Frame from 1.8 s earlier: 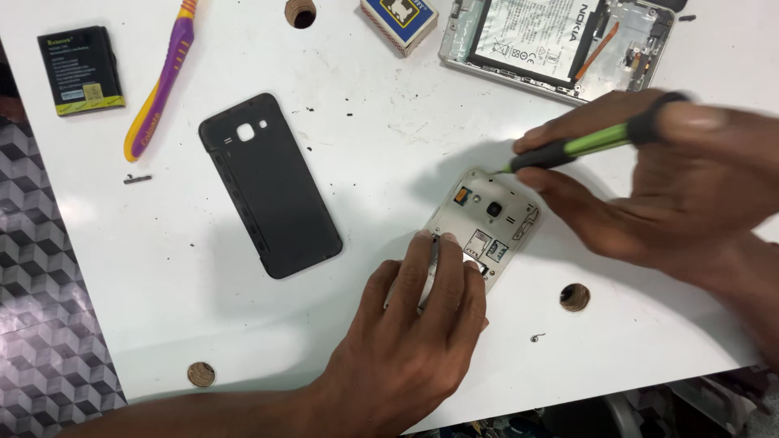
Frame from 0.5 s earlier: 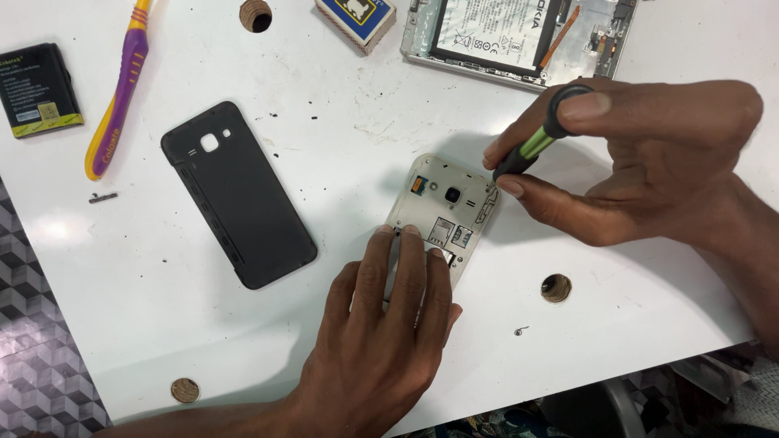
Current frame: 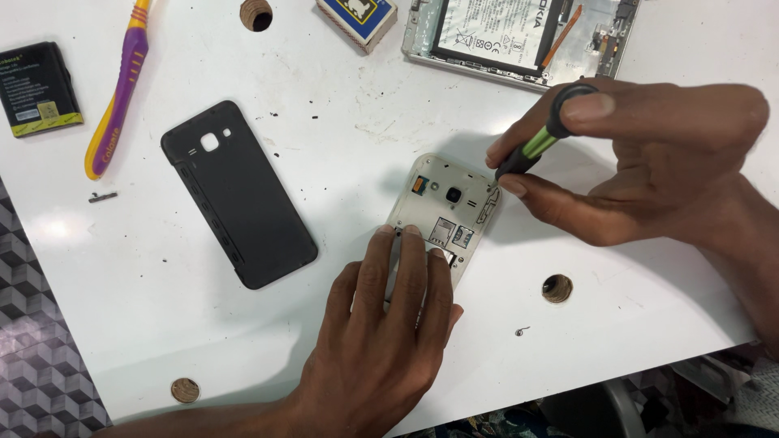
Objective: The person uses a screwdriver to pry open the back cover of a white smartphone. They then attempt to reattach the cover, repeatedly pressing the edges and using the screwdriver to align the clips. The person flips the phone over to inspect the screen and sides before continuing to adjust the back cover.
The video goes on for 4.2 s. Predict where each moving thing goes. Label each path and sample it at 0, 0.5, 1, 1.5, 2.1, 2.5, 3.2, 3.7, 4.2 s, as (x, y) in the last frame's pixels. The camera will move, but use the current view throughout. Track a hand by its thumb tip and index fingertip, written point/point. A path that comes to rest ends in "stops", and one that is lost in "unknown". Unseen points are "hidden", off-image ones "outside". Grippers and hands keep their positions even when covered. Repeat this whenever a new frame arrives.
green and black screwdriver: (536, 145) (534, 143) (546, 159) (539, 175) (536, 175) (565, 173) (519, 198) (504, 191) (520, 190)
right hand: (516, 181)/(523, 91) (515, 180)/(520, 90) (561, 146)/(533, 177) (543, 209)/(508, 167) (538, 203)/(518, 172) (527, 223)/(538, 162) (571, 184)/(501, 194) (552, 174)/(487, 193) (513, 211)/(495, 181)

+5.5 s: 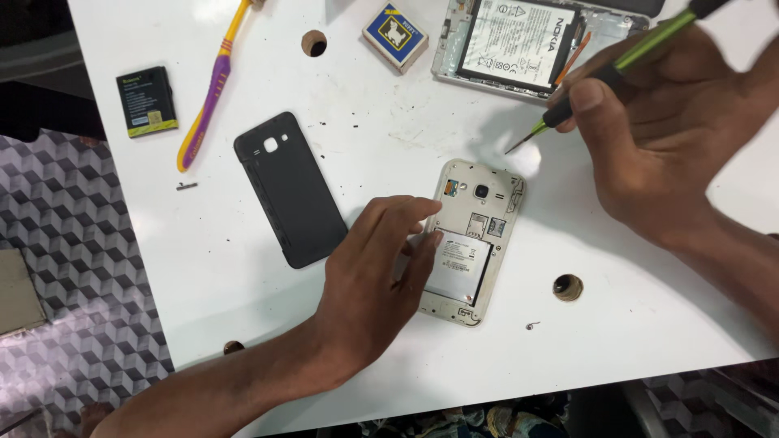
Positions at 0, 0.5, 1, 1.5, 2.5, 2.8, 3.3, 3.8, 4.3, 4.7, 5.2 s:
green and black screwdriver: (618, 68) (580, 84) (577, 90) (564, 104) (553, 99) (527, 133) (518, 158) (520, 154) stops
white smartphone: (467, 242) (465, 244) (454, 241) (447, 235) (451, 235) (450, 231) (451, 227) (453, 227) (453, 227) (448, 226) (445, 220)
left hand: (436, 241)/(435, 209) (433, 244)/(432, 216) (418, 233)/(421, 220) (413, 227)/(415, 213) (444, 236)/(436, 184) (442, 231)/(432, 185) (443, 231)/(435, 181) (448, 234)/(422, 175) (453, 249)/(434, 178) (457, 254)/(426, 171) (455, 269)/(423, 182)
right hand: (588, 95)/(719, 13) (554, 99)/(649, 31) (553, 107)/(630, 37) (543, 111)/(616, 36) (538, 113)/(525, 48) (496, 148)/(499, 107) (493, 170)/(485, 151) stops

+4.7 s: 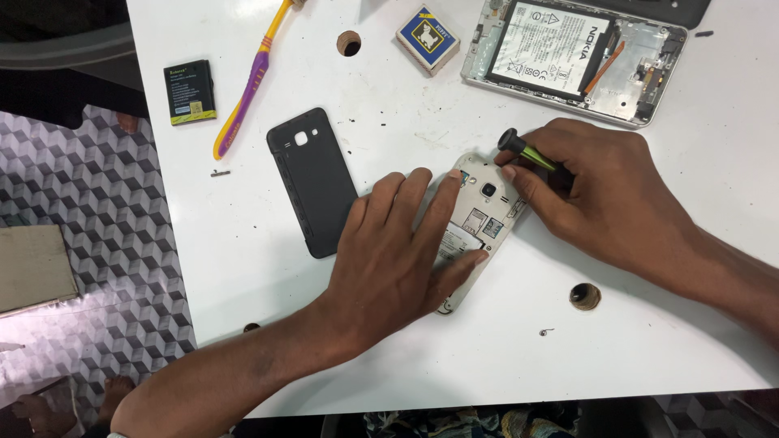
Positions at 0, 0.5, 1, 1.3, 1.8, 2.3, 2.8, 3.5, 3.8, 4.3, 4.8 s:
green and black screwdriver: (547, 163) (548, 163) (551, 149) (543, 144) (539, 148) stops
white smartphone: (469, 232) (466, 226) (450, 200) (445, 192) (440, 195) (439, 194) (438, 199) (451, 215) (453, 200) (445, 199) (443, 197)
black phone back cover: (313, 181) (313, 181) (313, 181) (313, 181) (326, 177) (322, 173) (328, 180) (438, 190) stops
left hand: (476, 261)/(450, 177) (473, 275)/(447, 187) (440, 222)/(397, 154) (327, 190)/(277, 150) (335, 202)/(290, 200) (347, 219)/(279, 178) (309, 207)/(298, 189) (418, 248)/(441, 197) (432, 259)/(451, 209) (449, 268)/(462, 210) (447, 269)/(451, 202)
right hand: (513, 177)/(513, 162) (517, 178)/(513, 159) (522, 157)/(518, 139) (515, 153)/(518, 139) (509, 160)/(509, 145) (501, 161)/(505, 141) (503, 163)/(505, 145) (510, 151)/(505, 154) (506, 160)/(504, 149) (501, 173)/(513, 168) (501, 173)/(506, 155)

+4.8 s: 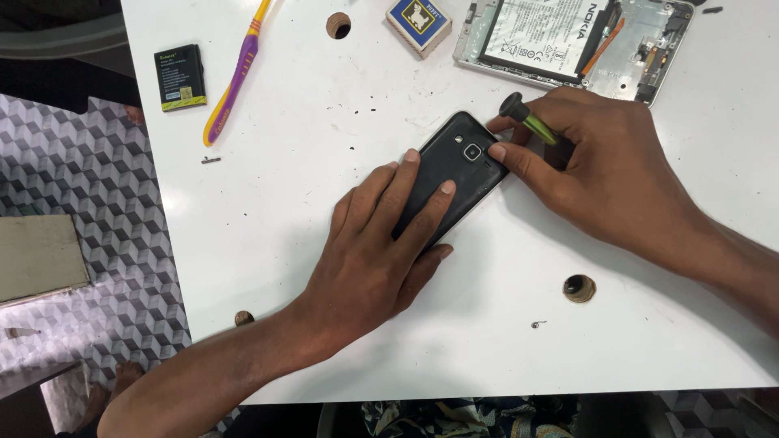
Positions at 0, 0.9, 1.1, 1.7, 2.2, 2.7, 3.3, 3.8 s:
green and black screwdriver: (544, 133) (547, 131) (545, 131) (545, 135) (540, 140) (551, 151) (533, 178) (537, 163)
white smartphone: (443, 184) (446, 182) (446, 182) (450, 184) (450, 181) (453, 200) (440, 191) (439, 184)
left hand: (447, 257)/(449, 188) (441, 275)/(451, 189) (436, 268)/(458, 193) (427, 256)/(457, 195) (436, 262)/(451, 189) (412, 246)/(435, 182) (426, 254)/(440, 194) (436, 263)/(467, 212)
right hand: (503, 158)/(510, 138) (506, 158)/(512, 137) (506, 157)/(509, 131) (516, 171)/(512, 137) (516, 170)/(513, 138) (513, 186)/(502, 142) (517, 202)/(500, 173) (514, 187)/(501, 151)

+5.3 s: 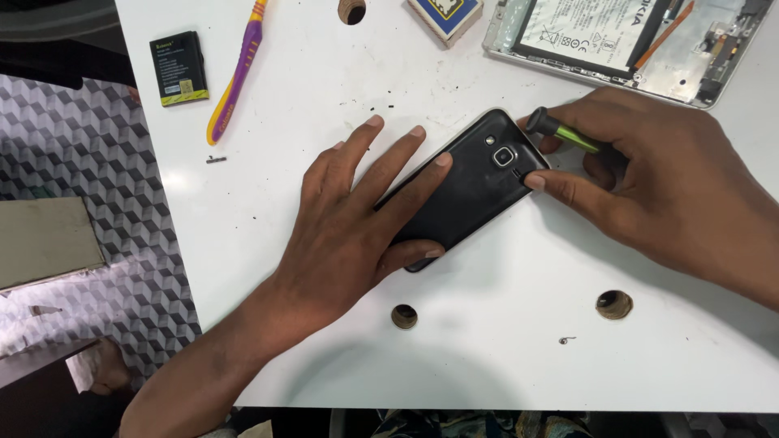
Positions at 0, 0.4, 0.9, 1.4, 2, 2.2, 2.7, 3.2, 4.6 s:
green and black screwdriver: (582, 141) (573, 150) (566, 157) (545, 159) (532, 175) (530, 177) (532, 170) (533, 171) (540, 169)
left hand: (438, 260)/(447, 168) (441, 258)/(482, 216) (418, 246)/(476, 215) (446, 253)/(471, 196) (455, 251)/(457, 156) (461, 246)/(461, 152) (436, 210)/(454, 149) (392, 213)/(412, 198) (430, 282)/(408, 160)
right hand: (542, 191)/(548, 131) (542, 185)/(521, 128) (542, 184)/(507, 131) (549, 182)/(509, 117) (523, 199)/(503, 124) (523, 202)/(503, 127) (524, 195)/(507, 120) stops

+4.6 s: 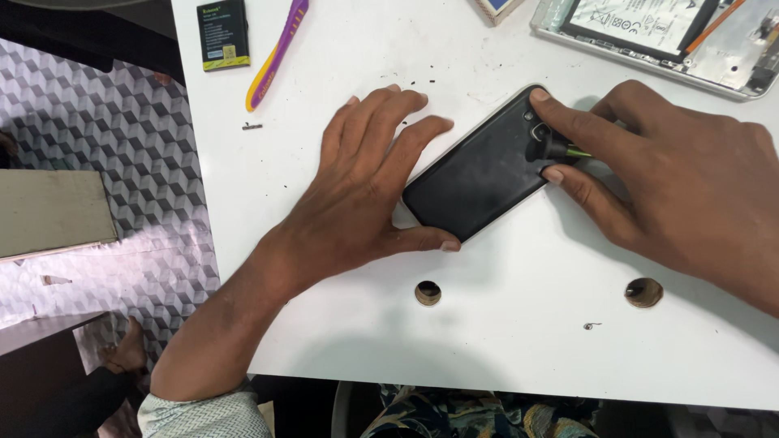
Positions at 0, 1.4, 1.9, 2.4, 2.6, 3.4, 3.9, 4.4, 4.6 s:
green and black screwdriver: (576, 151) (576, 146) (655, 111) (640, 138) (642, 134) (600, 172) (604, 160) (607, 147) (613, 136)
white smartphone: (484, 168) (490, 159) (503, 152) (498, 157) (493, 160) (478, 190) (482, 188) (484, 183) (493, 183)
black phone back cover: (483, 167) (489, 157) (502, 151) (497, 156) (492, 159) (480, 194) (484, 196) (486, 200) (495, 202)
left hand: (455, 257)/(445, 131) (486, 248)/(480, 135) (467, 222)/(478, 150) (486, 229)/(483, 144) (486, 224)/(461, 126) (481, 255)/(449, 171) (480, 258)/(456, 171) (482, 259)/(462, 174) (476, 255)/(464, 178)
right hand: (558, 178)/(546, 105) (527, 177)/(543, 91) (578, 121)/(618, 55) (597, 150)/(604, 81) (592, 149)/(609, 93) (557, 199)/(591, 135) (551, 195)/(574, 104) (543, 198)/(560, 128) (550, 195)/(573, 135)

